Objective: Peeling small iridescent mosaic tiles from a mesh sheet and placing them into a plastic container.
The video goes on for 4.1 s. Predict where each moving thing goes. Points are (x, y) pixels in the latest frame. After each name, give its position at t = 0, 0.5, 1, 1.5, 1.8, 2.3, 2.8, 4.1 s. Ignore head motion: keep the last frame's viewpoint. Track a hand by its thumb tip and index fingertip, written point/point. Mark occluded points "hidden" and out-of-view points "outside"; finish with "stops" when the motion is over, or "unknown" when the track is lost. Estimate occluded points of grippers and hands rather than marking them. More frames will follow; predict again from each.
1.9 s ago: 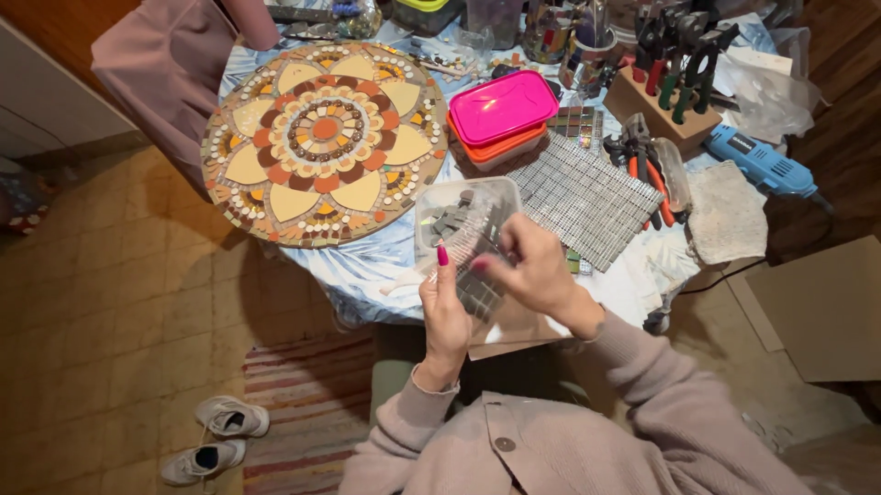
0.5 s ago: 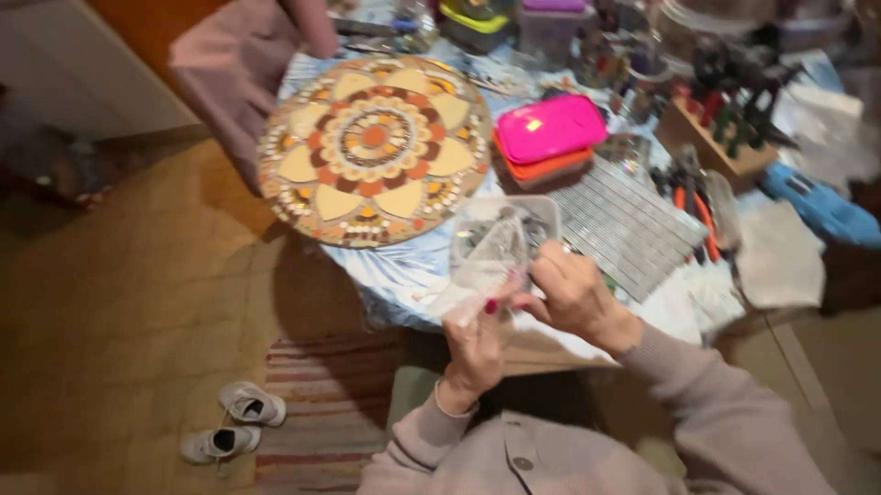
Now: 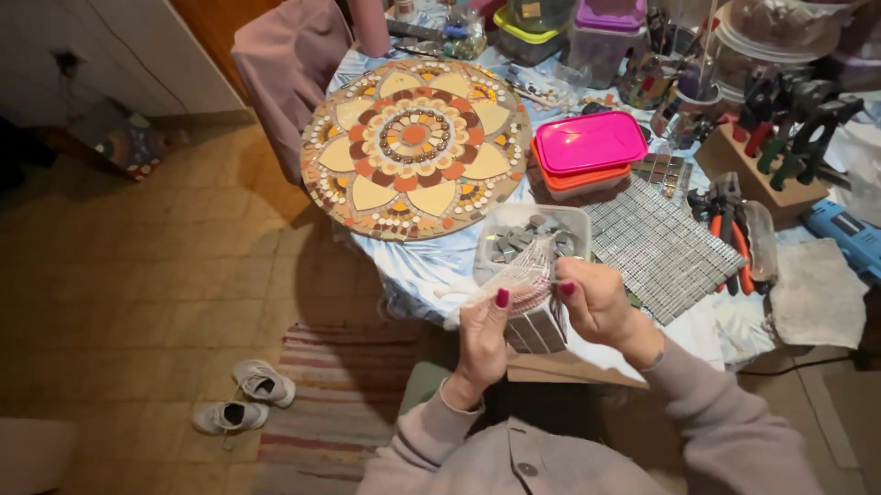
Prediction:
mesh sheet of iridescent mosaic tiles: (531, 296) (532, 284) (636, 232) (627, 274) (567, 312) (559, 297) (513, 309) (567, 301)
left hand: (508, 291)/(544, 291) (470, 258)/(502, 243) (604, 258)/(642, 255) (580, 262)/(631, 281) (521, 261)/(557, 271) (515, 268)/(553, 265) (456, 277)/(481, 269) (444, 276)/(437, 239)
right hand: (565, 281)/(566, 303) (610, 243)/(586, 244) (651, 243)/(682, 232) (692, 243)/(667, 270) (618, 249)/(623, 284) (593, 251)/(608, 262) (644, 232)/(649, 281) (593, 305)/(583, 292)

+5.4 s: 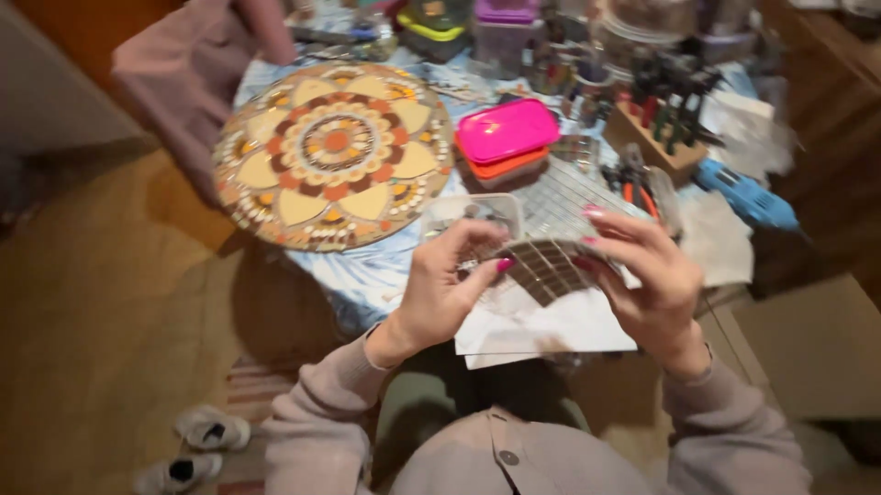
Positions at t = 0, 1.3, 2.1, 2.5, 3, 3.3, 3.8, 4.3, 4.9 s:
mesh sheet of iridescent mosaic tiles: (546, 268) (535, 270) (498, 337) (503, 354) (518, 355) (511, 330) (491, 276) (504, 252) (504, 258)
left hand: (507, 262)/(509, 235) (491, 274)/(490, 196) (486, 301)/(484, 319) (493, 319)/(476, 330) (503, 326)/(475, 339) (516, 313)/(490, 317) (530, 356)/(497, 327) (490, 294)/(503, 320) (491, 301)/(497, 328)
right hand: (577, 253)/(587, 242) (573, 249)/(570, 235) (496, 303)/(518, 285) (494, 318)/(525, 294) (514, 298)/(515, 305) (498, 306)/(532, 282) (496, 302)/(528, 288) (504, 308)/(516, 288) (538, 266)/(519, 305)

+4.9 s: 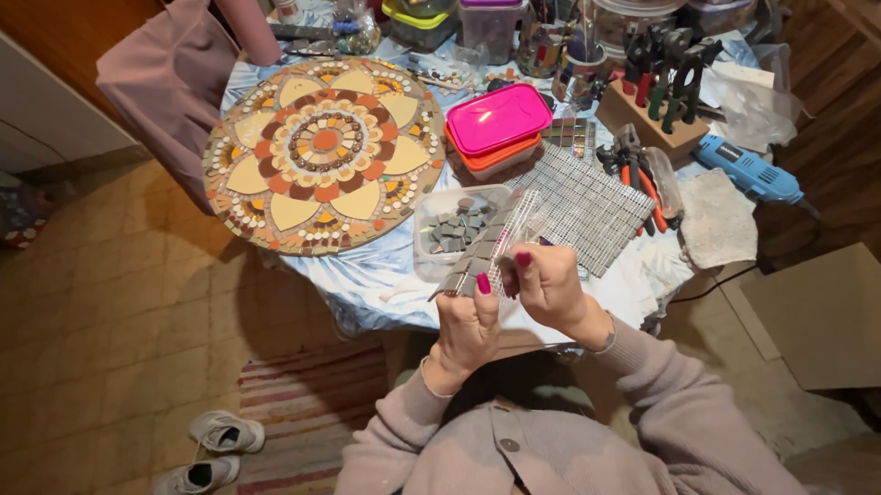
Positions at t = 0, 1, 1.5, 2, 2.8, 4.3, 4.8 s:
mesh sheet of iridescent mosaic tiles: (493, 245) (380, 266) (362, 304) (380, 302) (383, 286) (490, 296) (501, 332)
small iridescent mosaic tile: (512, 261) (533, 258) (549, 429) hidden hidden hidden hidden
left hand: (483, 289)/(491, 315) (407, 305)/(404, 285) (368, 332)/(361, 308) (374, 337)/(366, 323) (451, 301)/(456, 281) (476, 342)/(486, 331) (361, 314)/(476, 280)
right hand: (526, 252)/(510, 292) (544, 246)/(546, 293) (565, 418)/(595, 432) (530, 436)/(552, 438) (480, 217)/(474, 179) (562, 271)/(543, 242) (519, 293)/(505, 282)

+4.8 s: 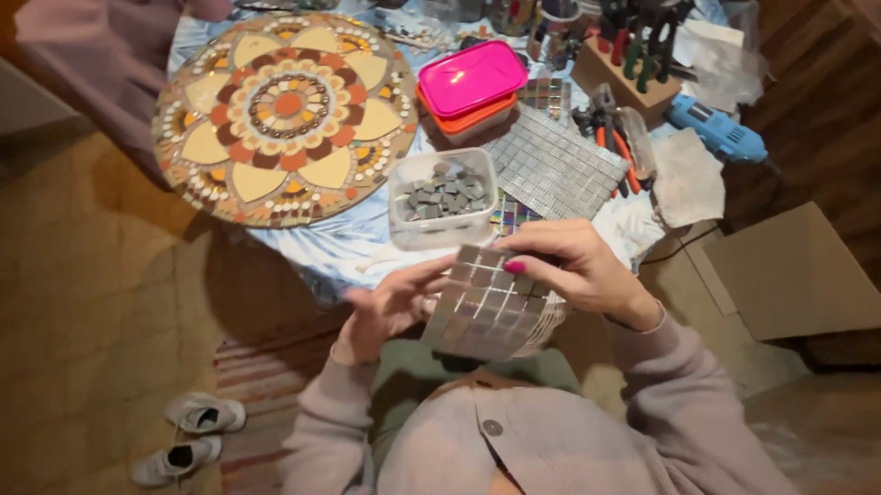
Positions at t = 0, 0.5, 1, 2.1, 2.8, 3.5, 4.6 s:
mesh sheet of iridescent mosaic tiles: (489, 305) (490, 314) (498, 336) (471, 303) (477, 302) (487, 306) (488, 313)
left hand: (341, 293)/(461, 253) (485, 304)/(486, 295) (493, 316)/(479, 324) (469, 290)/(466, 279) (464, 289)/(463, 283) (471, 293)/(478, 289) (466, 276)/(472, 289)
right hand: (507, 265)/(492, 254) (470, 285)/(496, 257) (486, 298)/(495, 289) (464, 261)/(480, 262) (460, 266)/(479, 238) (467, 247)/(499, 265) (479, 255)/(471, 264)

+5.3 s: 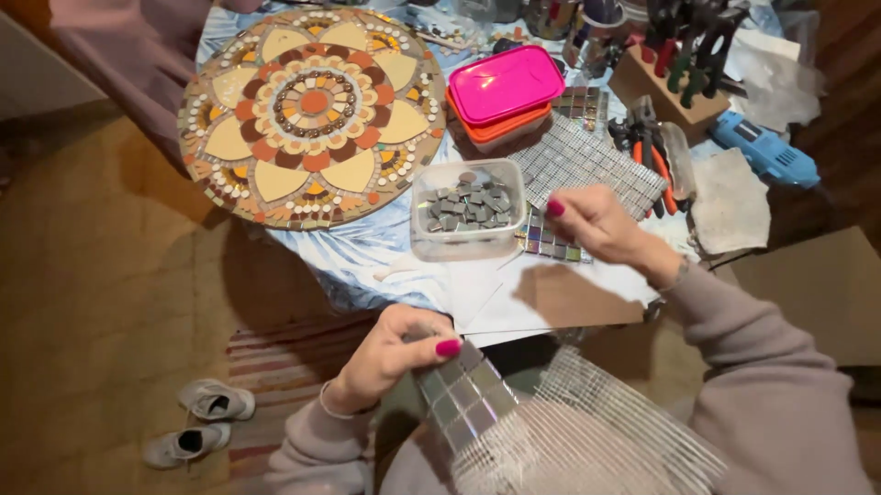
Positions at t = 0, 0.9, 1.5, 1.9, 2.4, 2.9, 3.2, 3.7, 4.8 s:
mesh sheet of iridescent mosaic tiles: (475, 406) (493, 307) (508, 309) (508, 307) (521, 325) (531, 337) (511, 310) (514, 312) (516, 343)
small iridescent mosaic tile: hidden hidden hidden (497, 272) (504, 266) (510, 261) (479, 194) hidden hidden
left hand: (454, 347)/(450, 360) (474, 290)/(478, 275) (502, 303)/(504, 287) (507, 292)/(512, 286) (507, 316)/(503, 326) (504, 326)/(519, 321) (494, 304)/(505, 291) (491, 303)/(502, 294) (493, 327)/(505, 321)
right hand: (552, 206)/(563, 237) (521, 229)/(530, 227) (495, 282)/(517, 264) (487, 300)/(505, 249) (502, 309)/(522, 285) (502, 236)/(537, 291) (487, 197)/(481, 195) (495, 305)/(510, 267) (538, 187)/(532, 240)

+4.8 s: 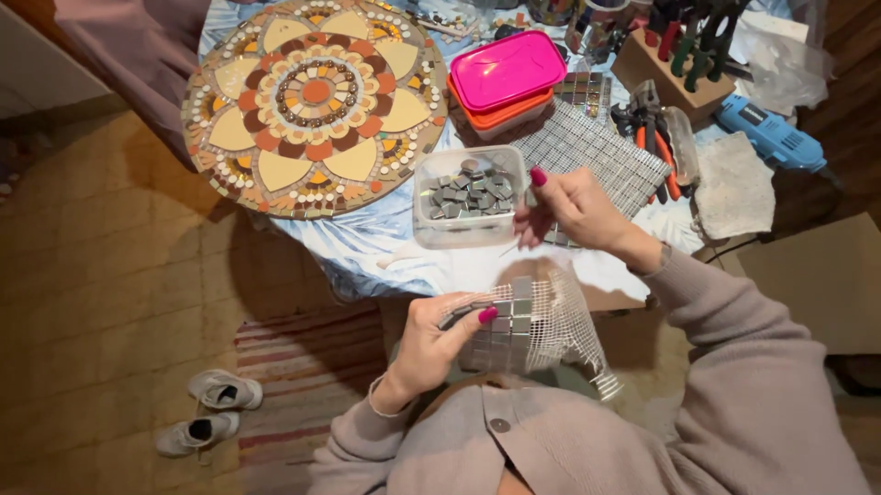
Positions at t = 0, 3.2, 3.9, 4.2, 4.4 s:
mesh sheet of iridescent mosaic tiles: (512, 327) (545, 284) (519, 215) (503, 226) (502, 244)
left hand: (489, 312)/(501, 306) (515, 292)/(543, 277) (488, 183)/(521, 173) (474, 191)/(505, 191) (474, 206)/(500, 217)
right hand: (535, 173)/(529, 226) (591, 261)/(577, 243) (547, 159)/(542, 193) (519, 185)/(524, 164) (534, 165)/(526, 184)

